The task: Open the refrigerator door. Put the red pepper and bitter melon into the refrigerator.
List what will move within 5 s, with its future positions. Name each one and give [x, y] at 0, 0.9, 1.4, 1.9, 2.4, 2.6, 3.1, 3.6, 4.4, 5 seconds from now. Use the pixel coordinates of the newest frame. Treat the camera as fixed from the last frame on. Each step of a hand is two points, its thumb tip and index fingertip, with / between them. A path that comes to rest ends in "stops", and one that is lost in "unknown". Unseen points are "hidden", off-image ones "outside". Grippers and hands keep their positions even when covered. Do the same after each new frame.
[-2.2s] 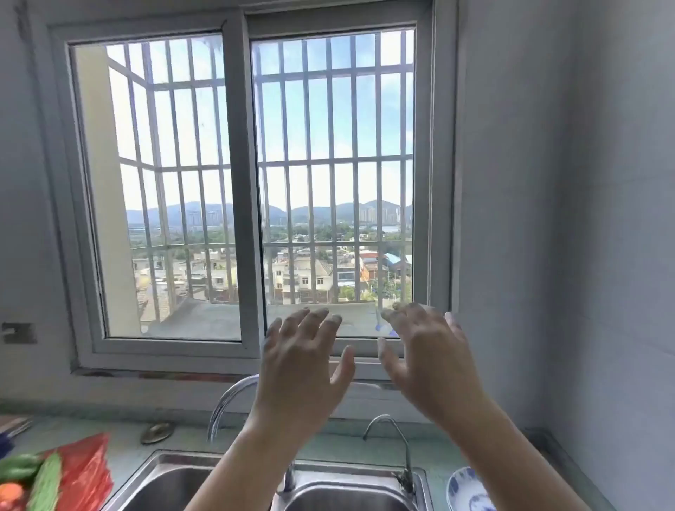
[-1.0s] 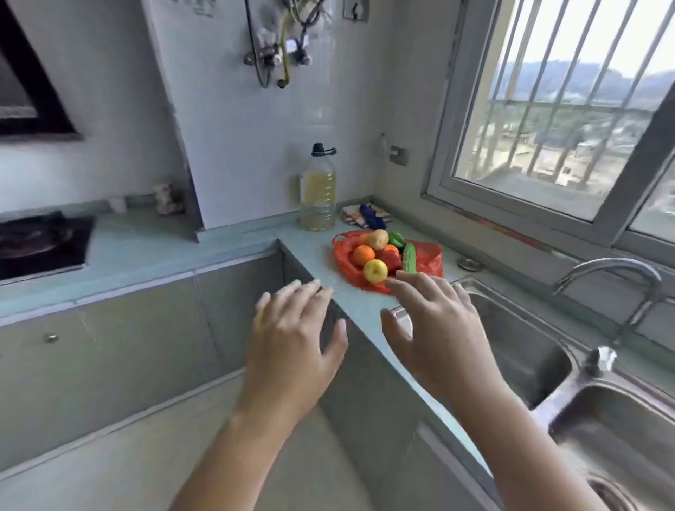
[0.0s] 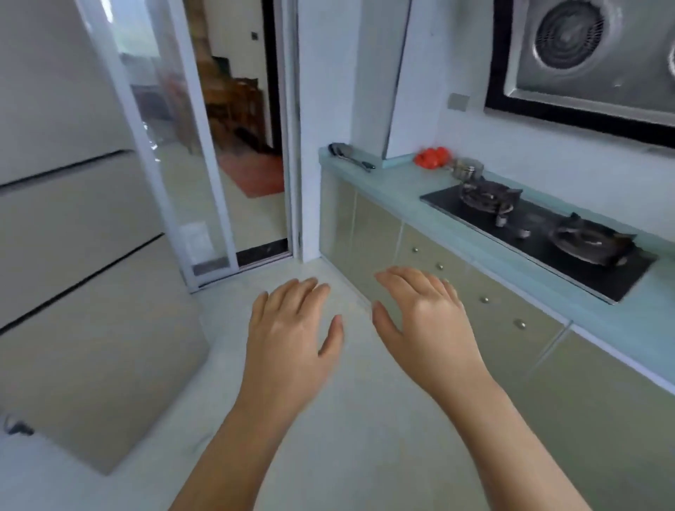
beige upper refrigerator door: [53, 84] [53, 84] [53, 84] outside outside outside outside outside [69, 32] [153, 26]
left hand: [335, 316]/[323, 297] outside outside outside outside outside outside outside outside/[5, 140] [158, 146]/[163, 132]
right hand: [381, 301]/[381, 281] outside outside outside outside outside outside outside/[4, 193] [59, 191]/[56, 142] [187, 162]/[196, 126]

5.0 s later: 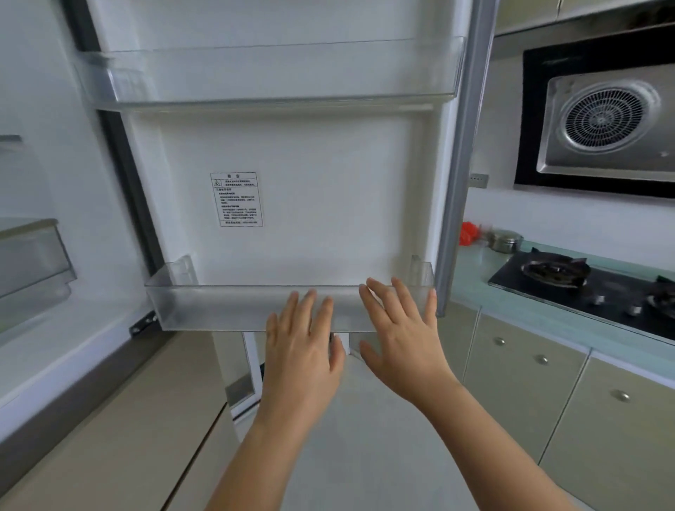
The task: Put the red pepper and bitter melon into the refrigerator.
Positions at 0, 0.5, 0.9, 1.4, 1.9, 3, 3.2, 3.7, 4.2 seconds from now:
beige upper refrigerator door: [301, 169] [294, 159] [310, 160] [330, 306] stops
left hand: [333, 337]/[324, 309] [350, 292]/[347, 261] [358, 277]/[356, 251] [509, 293]/[514, 279] outside unknown
right hand: [360, 344]/[368, 291] [372, 271]/[371, 245] [376, 261]/[372, 236] [549, 311]/[556, 302] outside unknown

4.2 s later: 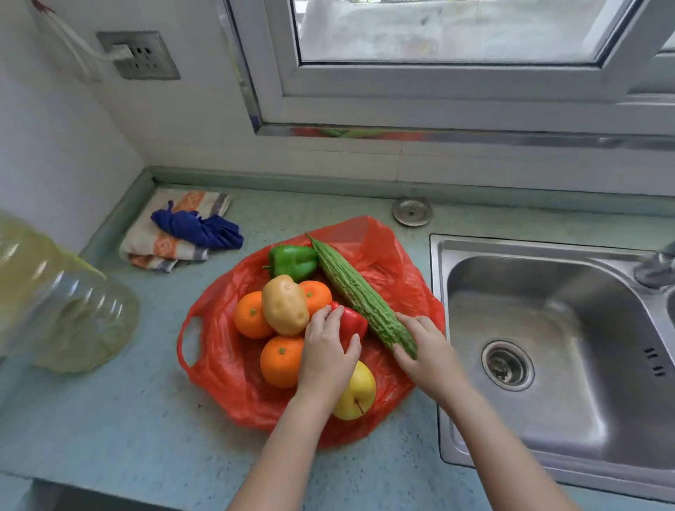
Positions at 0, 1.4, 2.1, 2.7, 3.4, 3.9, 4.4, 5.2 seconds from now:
red bell pepper: [347, 325] [367, 301] outside hidden hidden hidden hidden hidden
green bitter melon: [363, 296] [420, 286] outside hidden hidden hidden hidden hidden
left hand: [357, 333]/[340, 304] [385, 315]/[367, 269] outside unknown
right hand: [393, 343]/[394, 309] [440, 351]/[452, 312] outside unknown

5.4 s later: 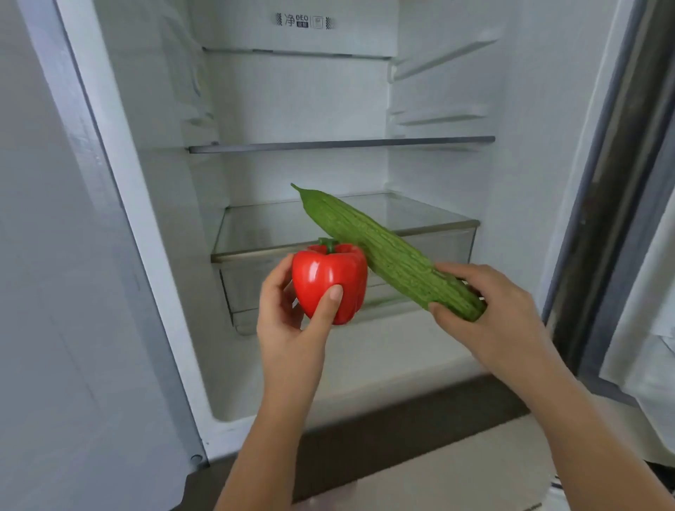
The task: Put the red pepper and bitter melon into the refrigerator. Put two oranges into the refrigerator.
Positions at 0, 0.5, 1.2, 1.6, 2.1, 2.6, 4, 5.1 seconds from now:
red bell pepper: [330, 282] [340, 217] [387, 189] [388, 191] [384, 195] [388, 186] hidden hidden
green bitter melon: [387, 253] [371, 195] [402, 188] [406, 192] [404, 190] [408, 188] hidden hidden
left hand: [339, 291]/[302, 252] [352, 220]/[315, 192] [393, 180]/[380, 165] [397, 190]/[378, 166] [392, 204]/[373, 171] [379, 206]/[369, 191] unknown
right hand: [432, 306]/[430, 266] [404, 225]/[401, 197] [414, 201]/[409, 182] [414, 200]/[411, 181] [415, 199]/[413, 181] [417, 201]/[418, 194] unknown

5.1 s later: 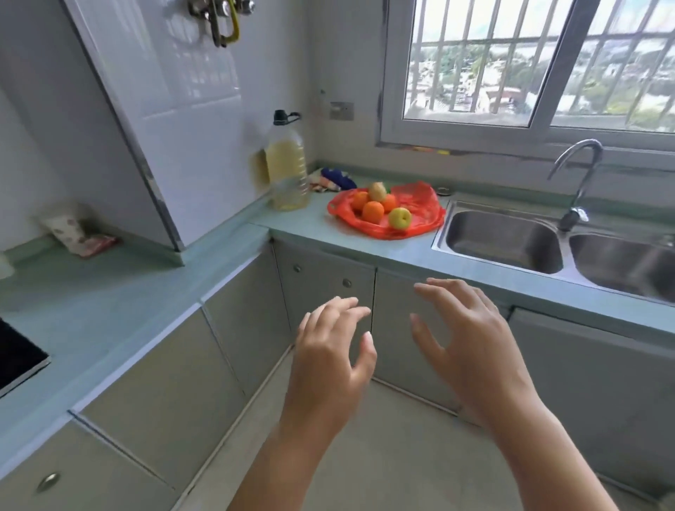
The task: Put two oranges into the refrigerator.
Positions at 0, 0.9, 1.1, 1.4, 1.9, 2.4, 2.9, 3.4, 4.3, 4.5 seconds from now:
orange: [360, 201] [360, 201] [360, 201] [360, 201] [360, 201] [363, 200] [365, 191] [383, 173] [565, 267] [632, 356]
orange: [372, 212] [372, 212] [372, 212] [372, 212] [372, 212] [370, 210] [373, 204] [390, 190] [568, 311] [623, 417]
left hand: [365, 330]/[367, 310] [346, 198]/[348, 197] [337, 194]/[339, 191] [345, 191]/[347, 185] [360, 194]/[357, 185] [366, 203]/[364, 192] [369, 193]/[368, 182] [385, 178]/[389, 164] [549, 279]/[601, 256] [603, 365]/[674, 346]
right hand: [415, 314]/[416, 291] [359, 209]/[362, 202] [352, 197]/[355, 192] [358, 196]/[363, 190] [361, 201]/[369, 197] [361, 205]/[372, 201] [364, 197]/[376, 195] [380, 184]/[394, 177] [551, 278]/[606, 291] [605, 366]/outside

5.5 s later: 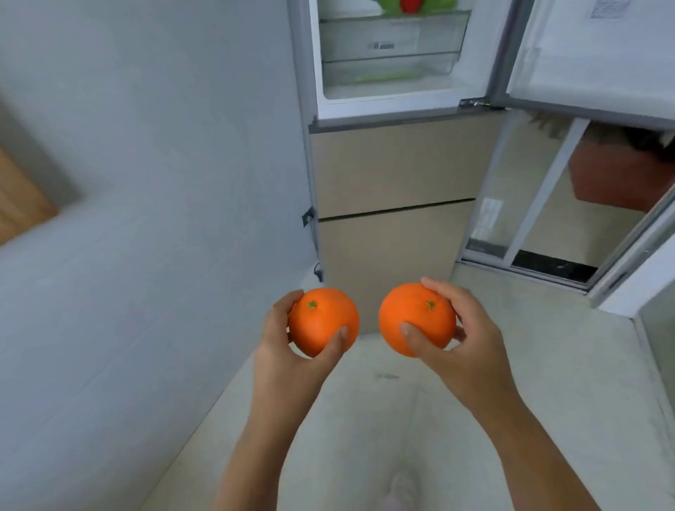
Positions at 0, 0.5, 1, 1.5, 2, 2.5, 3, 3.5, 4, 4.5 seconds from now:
orange: [324, 322] [423, 184] [394, 89] outside outside outside stops
orange: [417, 319] [480, 169] [430, 86] outside outside outside outside stops
left hand: [348, 330]/[305, 290] [441, 192]/[421, 158] [409, 93]/[392, 69] outside outside outside outside outside outside outside
right hand: [409, 333]/[423, 277] [475, 164]/[486, 146] [423, 86]/[434, 64] outside outside outside outside outside outside outside

